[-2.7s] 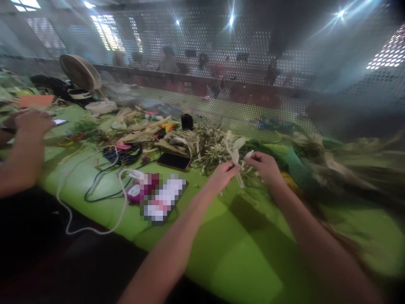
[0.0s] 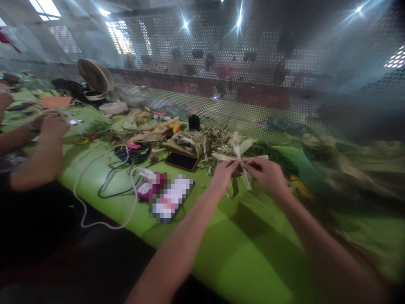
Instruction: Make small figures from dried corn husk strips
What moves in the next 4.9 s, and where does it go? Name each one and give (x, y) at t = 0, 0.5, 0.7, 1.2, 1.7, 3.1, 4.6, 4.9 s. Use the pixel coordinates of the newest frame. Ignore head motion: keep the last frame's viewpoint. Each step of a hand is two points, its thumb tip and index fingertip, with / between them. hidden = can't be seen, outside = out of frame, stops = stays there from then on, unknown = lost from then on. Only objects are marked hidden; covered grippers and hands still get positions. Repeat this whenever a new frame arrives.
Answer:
left hand: (241, 160)/(241, 163) (242, 161)/(241, 165) (244, 163)/(244, 163) (251, 166)/(249, 170) (243, 161)/(245, 164) (245, 163)/(244, 168) (245, 162)/(244, 170) (247, 163)/(246, 171)
right hand: (245, 166)/(244, 169) (246, 164)/(247, 166) (247, 162)/(247, 162) (252, 158)/(254, 160) (244, 167)/(242, 165) (248, 162)/(249, 162) stops

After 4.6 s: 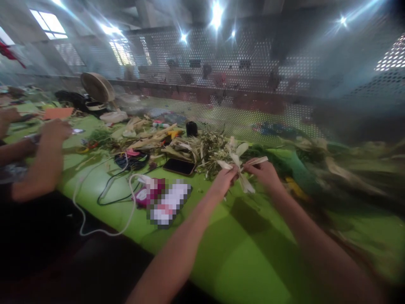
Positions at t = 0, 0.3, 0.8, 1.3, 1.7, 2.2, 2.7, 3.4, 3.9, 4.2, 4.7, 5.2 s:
left hand: (240, 166)/(239, 174) (242, 167)/(241, 174) (237, 164)/(233, 169) (236, 164)/(234, 170) (237, 166)/(236, 172) (241, 173)/(243, 176) (237, 174)/(236, 176) (237, 166)/(234, 171) (238, 165)/(235, 169) (241, 168)/(241, 171) (235, 165)/(234, 169) (237, 172)/(239, 174)
right hand: (243, 165)/(245, 169) (243, 163)/(245, 168) (239, 171)/(238, 170) (240, 170)/(240, 171) (240, 169)/(240, 169) (242, 167)/(246, 172) (236, 172)/(234, 179) (244, 177)/(237, 171) (238, 175)/(235, 174) (242, 166)/(241, 168) (238, 168)/(244, 167) (240, 169)/(238, 169)

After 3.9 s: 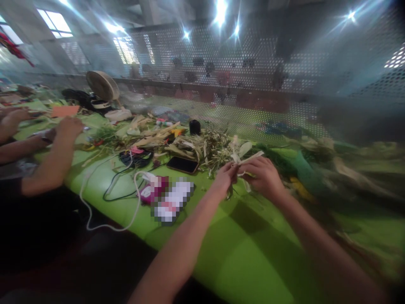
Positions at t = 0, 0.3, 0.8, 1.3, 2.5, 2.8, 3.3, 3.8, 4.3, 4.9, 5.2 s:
left hand: (242, 164)/(239, 168) (245, 167)/(245, 170) (239, 164)/(238, 168) (241, 171)/(242, 173) (245, 173)/(247, 175) (244, 175)/(241, 170) (239, 173)/(243, 172) (244, 172)/(245, 172) (243, 171)/(243, 172) (239, 169)/(242, 166) (238, 171)/(245, 168)
right hand: (242, 174)/(239, 173) (246, 165)/(245, 167) (242, 167)/(248, 166) (244, 168)/(242, 167) (243, 171)/(243, 171) (246, 170)/(245, 173) (248, 169)/(247, 172) (249, 168)/(245, 167) (249, 167)/(246, 163) (240, 168)/(241, 167) (244, 166)/(247, 168)

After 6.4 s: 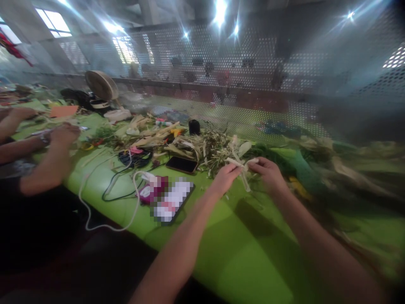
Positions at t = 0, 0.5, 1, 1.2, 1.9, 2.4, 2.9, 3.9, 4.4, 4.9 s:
left hand: (244, 168)/(246, 170) (247, 176)/(249, 179) (254, 179)/(253, 184) (242, 168)/(243, 170) (240, 169)/(245, 165) (239, 168)/(245, 163) (241, 169)/(245, 166) (246, 173)/(247, 176) (242, 177)/(245, 180) (251, 182)/(253, 183)
right hand: (248, 164)/(250, 166) (244, 168)/(244, 166) (250, 162)/(250, 160) (253, 159)/(254, 158) (240, 166)/(240, 168) (239, 167)/(240, 171) (243, 165)/(244, 169) (246, 164)/(250, 166) (243, 170)/(242, 165) (245, 168)/(245, 170)

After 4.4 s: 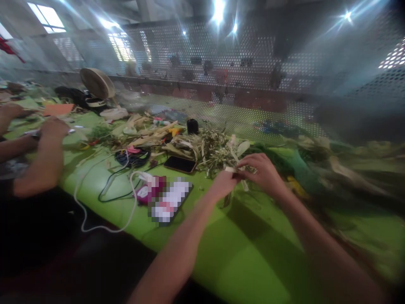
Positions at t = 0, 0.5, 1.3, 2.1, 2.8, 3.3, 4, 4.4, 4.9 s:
left hand: (241, 177)/(243, 180) (249, 181)/(252, 183) (239, 165)/(238, 168) unknown
right hand: (241, 170)/(240, 165) (243, 168)/(244, 169) (239, 168)/(242, 170) (235, 169)/(240, 170) (236, 175)/(236, 175) (236, 173)/(237, 174) (242, 166)/(244, 167) (244, 165)/(245, 163) (244, 165)/(246, 166)

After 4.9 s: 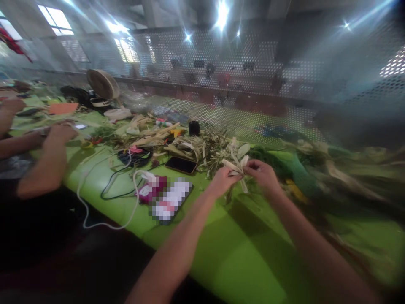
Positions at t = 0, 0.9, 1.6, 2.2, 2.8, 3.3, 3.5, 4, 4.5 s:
left hand: (245, 177)/(243, 175) (243, 176)/(242, 174) (240, 169)/(238, 169) (235, 175)/(238, 171) (238, 169)/(235, 169) (238, 164)/(238, 170) (240, 167)/(235, 171) (239, 166)/(233, 170) (245, 169)/(246, 170)
right hand: (244, 167)/(246, 168) (242, 170)/(244, 169) (239, 169)/(243, 172) (237, 174)/(234, 168) (241, 169)/(244, 168) (243, 171)/(245, 170) (242, 174)/(241, 172) (239, 176)/(236, 174) (245, 165)/(249, 166)

